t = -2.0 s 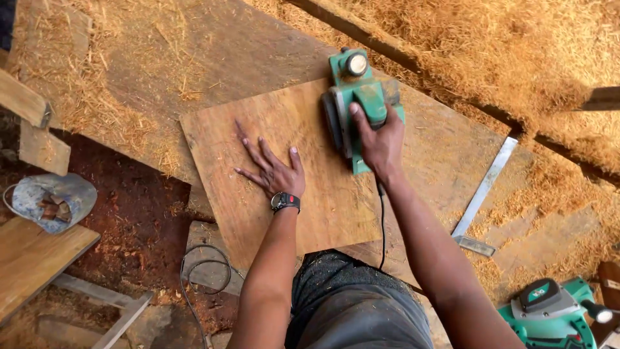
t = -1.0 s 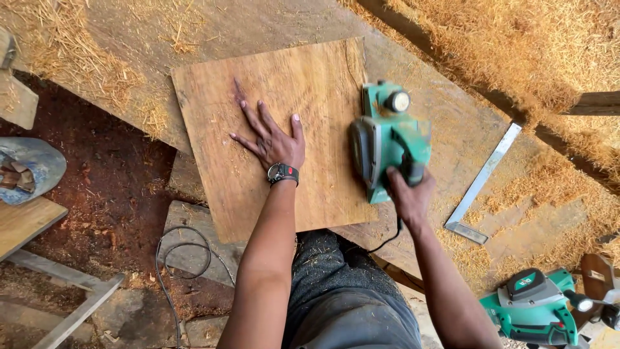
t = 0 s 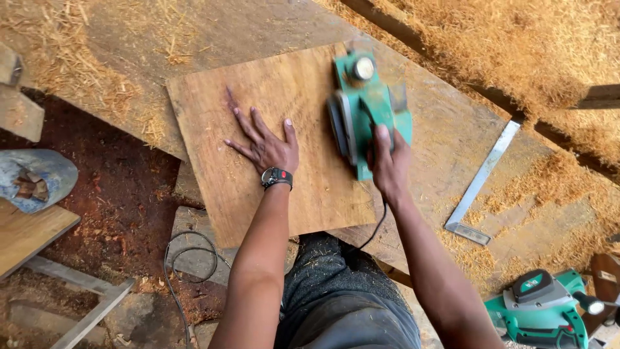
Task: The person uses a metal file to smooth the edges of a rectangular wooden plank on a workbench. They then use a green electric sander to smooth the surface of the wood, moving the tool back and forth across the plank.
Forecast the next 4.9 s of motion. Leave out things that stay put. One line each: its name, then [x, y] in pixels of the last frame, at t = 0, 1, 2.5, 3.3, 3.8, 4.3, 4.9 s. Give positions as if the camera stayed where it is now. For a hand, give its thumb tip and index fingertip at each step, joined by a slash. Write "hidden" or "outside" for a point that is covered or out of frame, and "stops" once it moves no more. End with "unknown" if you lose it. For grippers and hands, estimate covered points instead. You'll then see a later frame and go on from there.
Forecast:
dusty green electric planer: [370, 114] [371, 133] [364, 87] [381, 213] [364, 85] [363, 91] [387, 240]
right hand: [380, 126]/[371, 145] [375, 149]/[373, 168] [358, 101]/[357, 91] [377, 245]/[385, 246] [360, 107]/[368, 111] [357, 88]/[379, 99] [383, 270]/[391, 274]

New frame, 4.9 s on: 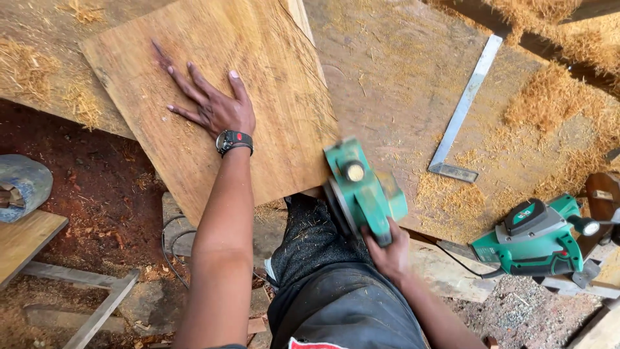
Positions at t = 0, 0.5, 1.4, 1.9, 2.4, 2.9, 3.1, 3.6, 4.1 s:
dusty green electric planer: [364, 194] [332, 105] [300, 5] [348, 139] [353, 150] [307, 10] outside [307, 6] [361, 169]
left hand: [231, 70]/[188, 62] [231, 74]/[186, 61] [232, 78]/[188, 70] [230, 68]/[189, 61] [233, 69]/[188, 58] [233, 73]/[188, 61] [233, 73]/[188, 61] [237, 109]/[202, 92] [260, 192]/[273, 202]
right hand: [363, 225]/[373, 228] [328, 138]/[339, 138] [287, 1]/[311, 8] [344, 174]/[351, 169] [349, 184]/[359, 184] [307, 48]/[317, 50] [290, 8]/[301, 11] [302, 40]/[316, 42] [352, 200]/[360, 191]

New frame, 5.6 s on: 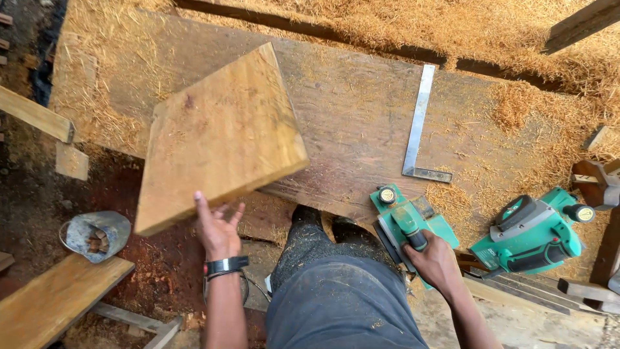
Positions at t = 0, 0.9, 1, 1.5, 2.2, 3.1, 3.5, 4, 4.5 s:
square wooden board: [218, 136] [247, 148] [247, 149] [251, 148] [247, 145] [244, 147] [250, 150] [252, 149] [245, 143]
dusty green electric planer: [409, 228] [333, 168] [327, 154] [298, 90] [279, 49] [340, 176] [305, 108] [276, 50] [288, 74]
left hand: [201, 196]/[207, 194] [248, 197]/[261, 215] [249, 197]/[261, 216] [250, 194]/[260, 213] [248, 196]/[262, 209] [245, 194]/[257, 213] [250, 198]/[258, 215] [250, 199]/[264, 214] [248, 197]/[260, 204]
right hand: [404, 244]/[415, 251] [334, 188]/[341, 189] [328, 174]/[335, 176] [297, 107]/[304, 109] [276, 63]/[286, 66] [338, 199]/[347, 199] [306, 126]/[313, 126] [277, 63]/[281, 65] [285, 84]/[288, 79]

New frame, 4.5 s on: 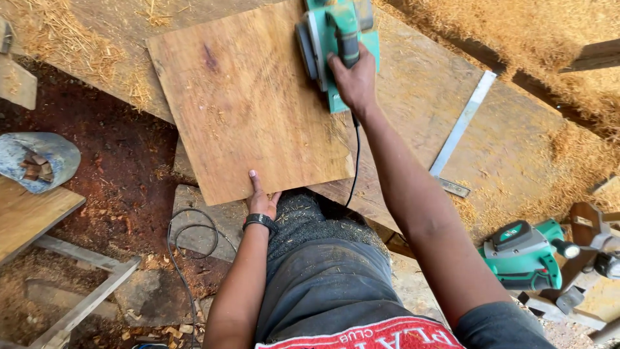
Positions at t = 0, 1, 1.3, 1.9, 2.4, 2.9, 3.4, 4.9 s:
square wooden board: [252, 104] [250, 108] [256, 109] [256, 110] [251, 109] [248, 107] [256, 108] [248, 118]
dusty green electric planer: [337, 41] [352, 153] [341, 93] [326, 7] [341, 71] [361, 191] [349, 118] [385, 207]
left hand: [250, 171]/[257, 176] [250, 173]/[257, 189] [252, 172]/[256, 187] [250, 175]/[261, 186] [252, 175]/[263, 187] [253, 176]/[261, 187] [256, 179]/[265, 196] [262, 181]/[264, 182]
right hand: [330, 54]/[335, 47] [347, 179]/[356, 178] [339, 113]/[347, 116] [321, 13]/[325, 14] [335, 85]/[337, 73] [355, 215]/[362, 213] [344, 137]/[351, 139] [385, 227]/[393, 228]

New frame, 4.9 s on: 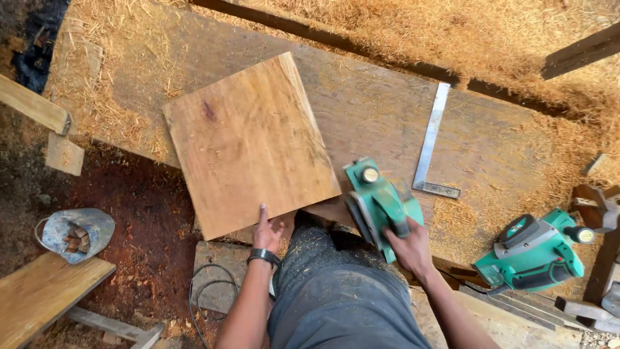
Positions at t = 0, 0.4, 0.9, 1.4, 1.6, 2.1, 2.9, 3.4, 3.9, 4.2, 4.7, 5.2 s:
square wooden board: [248, 147] [217, 131] [202, 117] [205, 115] [210, 119] [254, 143] stops
dusty green electric planer: [380, 208] [412, 223] [413, 225] [410, 220] [411, 219] [381, 224] [345, 170] [324, 104] [367, 215] [364, 208] [340, 156] [333, 98]
left hand: [265, 201]/[268, 205] [195, 179]/[194, 177] [166, 145]/[162, 151] [166, 146]/[167, 156] [177, 158]/[182, 164] [272, 199]/[281, 208] [281, 200]/[285, 212] [281, 199]/[289, 214] [279, 200]/[285, 212] stops
right hand: [383, 227]/[392, 228] [402, 247]/[412, 243] [402, 240]/[411, 238] [403, 239]/[412, 237] [404, 239]/[412, 238] [382, 247]/[391, 247] [345, 191]/[353, 194] [323, 117]/[328, 118] [369, 239]/[375, 240] [366, 234]/[372, 234] [342, 179]/[348, 179] [337, 112]/[340, 114]

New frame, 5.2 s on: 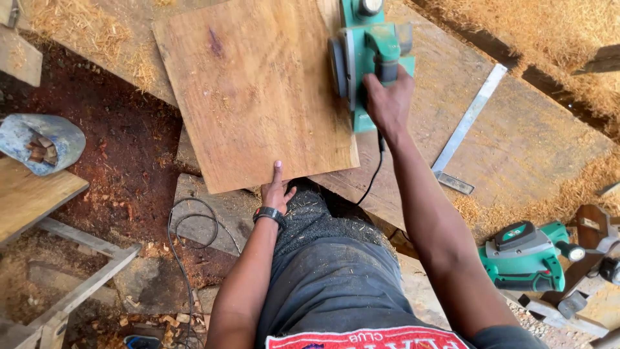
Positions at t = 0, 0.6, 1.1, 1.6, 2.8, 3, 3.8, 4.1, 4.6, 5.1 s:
square wooden board: [260, 92] [221, 72] [210, 55] [216, 61] [253, 96] [257, 95] [261, 95] [260, 95] [226, 84] [200, 68]
dusty green electric planer: [371, 58] [408, 201] [406, 199] [407, 198] [358, 167] [357, 143] [358, 24] [403, 116] [425, 220] [422, 216]
left hand: [279, 162]/[282, 171] [180, 130]/[186, 137] [155, 92]/[159, 109] [169, 112]/[173, 121] [239, 164]/[243, 172] [241, 166]/[247, 173] [241, 168]/[247, 174] [255, 164]/[258, 166] [182, 148]/[189, 151] [142, 106]/[157, 125]
right hand: [371, 78]/[374, 80] [397, 223]/[404, 218] [394, 216]/[401, 215] [396, 218]/[401, 217] [354, 191]/[360, 194] [355, 167]/[362, 170] [358, 34]/[361, 40] [392, 126]/[399, 131] [410, 228]/[420, 225] [404, 224]/[416, 220]

